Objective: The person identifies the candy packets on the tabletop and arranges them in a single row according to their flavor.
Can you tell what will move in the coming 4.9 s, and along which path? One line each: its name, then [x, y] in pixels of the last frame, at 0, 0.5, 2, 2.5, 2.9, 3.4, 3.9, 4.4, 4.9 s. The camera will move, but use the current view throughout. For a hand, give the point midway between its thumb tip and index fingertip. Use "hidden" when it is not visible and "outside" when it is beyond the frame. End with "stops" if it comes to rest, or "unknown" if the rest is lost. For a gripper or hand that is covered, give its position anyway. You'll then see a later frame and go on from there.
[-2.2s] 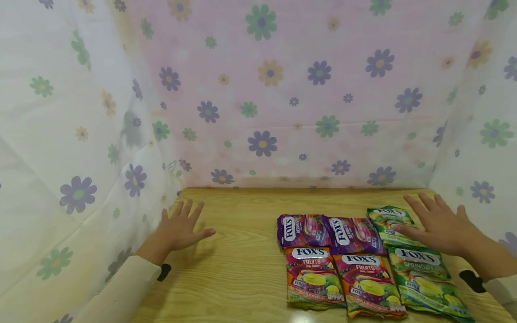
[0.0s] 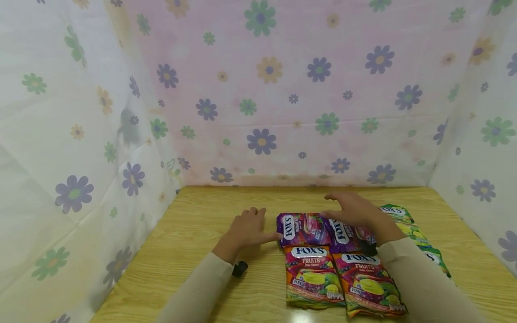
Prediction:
purple Fox's Berries candy packet: [302, 229] [302, 229] [301, 227] [300, 224] [300, 222] [296, 217] [291, 209] [281, 203] [272, 199]
left hand: [268, 222] [272, 228] [274, 233] [277, 228] [277, 229] [273, 222] [266, 212] [254, 201] [246, 194]
right hand: [317, 206] [315, 211] [312, 214] [311, 214] [311, 213] [311, 206] [310, 200] [300, 202] [287, 204]

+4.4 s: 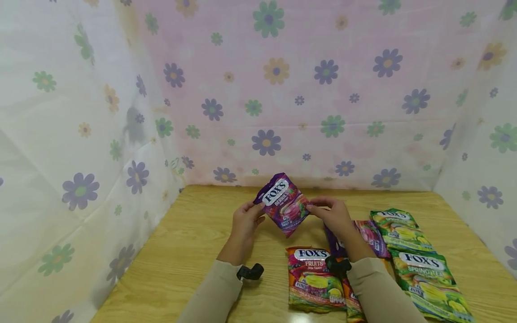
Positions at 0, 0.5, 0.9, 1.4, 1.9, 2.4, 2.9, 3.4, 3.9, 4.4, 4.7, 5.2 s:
purple Fox's Berries candy packet: [284, 205] [276, 200] [266, 198] [248, 197] [233, 199] [226, 204] [226, 208] stops
left hand: [258, 202] [249, 195] [240, 191] [223, 192] [209, 194] [202, 201] [202, 205] stops
right hand: [304, 204] [291, 206] [277, 209] [256, 208] [239, 212] [230, 217] [233, 220] stops

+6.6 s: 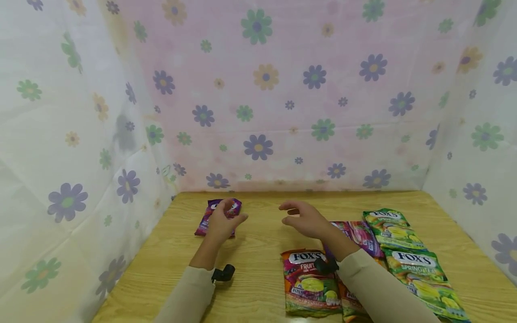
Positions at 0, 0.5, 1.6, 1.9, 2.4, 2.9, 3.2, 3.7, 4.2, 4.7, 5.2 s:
purple Fox's Berries candy packet: [357, 237] [357, 237] [357, 237] [357, 237] [357, 237] [346, 242] [348, 240] [346, 239] [347, 232] [340, 224] [333, 214]
left hand: [235, 206] [261, 208] [313, 232] [318, 242] [322, 257] [325, 254] [326, 252] [324, 252] [319, 244] [310, 226] [310, 220]
right hand: [274, 213] [300, 210] [333, 209] [333, 217] [332, 226] [332, 229] [332, 227] [336, 218] [339, 209] [342, 201] [341, 195]

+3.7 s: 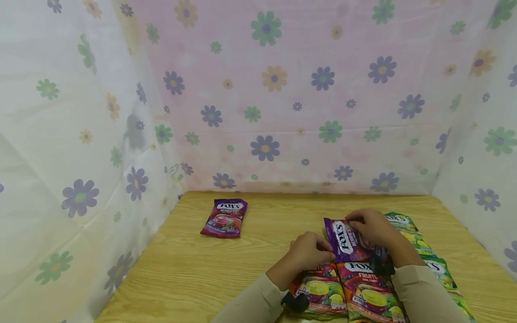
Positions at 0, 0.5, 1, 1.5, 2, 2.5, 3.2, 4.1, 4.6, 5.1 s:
purple Fox's Berries candy packet: [354, 240] [355, 234] [348, 225] [341, 215] [333, 208] [328, 207] [313, 204] [287, 199] [274, 201] [268, 203]
left hand: [330, 254] [325, 246] [316, 228] [316, 222] [314, 216] [308, 212] [291, 204] [260, 198] [249, 197] [243, 199]
right hand: [342, 221] [345, 212] [348, 203] [348, 197] [345, 192] [337, 195] [322, 197] [297, 201] [283, 204] [276, 207]

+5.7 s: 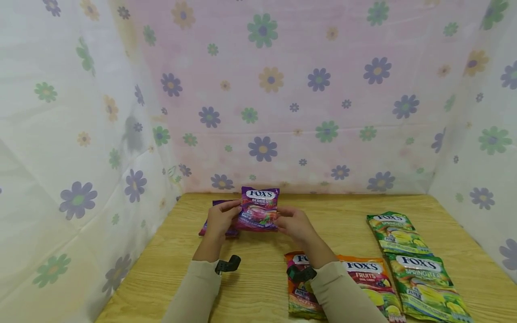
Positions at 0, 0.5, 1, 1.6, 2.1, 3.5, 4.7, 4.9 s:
purple Fox's Berries candy packet: [258, 209] [256, 217] stops
left hand: [235, 203] [235, 210] [234, 214] [234, 215] [234, 215] [236, 212] [283, 237] [285, 240]
right hand: [269, 214] [269, 220] [270, 222] [269, 223] [269, 221] [268, 219] [307, 234] [312, 237]

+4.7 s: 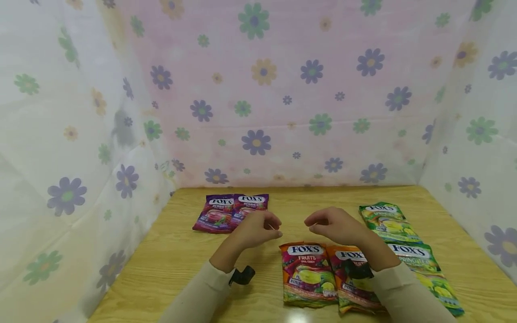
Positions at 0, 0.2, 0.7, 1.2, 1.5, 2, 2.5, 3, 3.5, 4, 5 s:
orange-red Fox's Fruits candy packet: [309, 274] [309, 274] [309, 274] [309, 277] [309, 276] [304, 266] [298, 247] [296, 241] [298, 234] [295, 213] [285, 202]
left hand: [277, 230] [279, 232] [281, 242] [284, 251] [285, 254] [282, 240] [277, 225] [274, 219] [280, 229] [278, 216] [263, 205]
right hand: [301, 226] [306, 229] [312, 242] [311, 249] [311, 246] [309, 234] [305, 219] [300, 230] [305, 230] [303, 208] [299, 201]

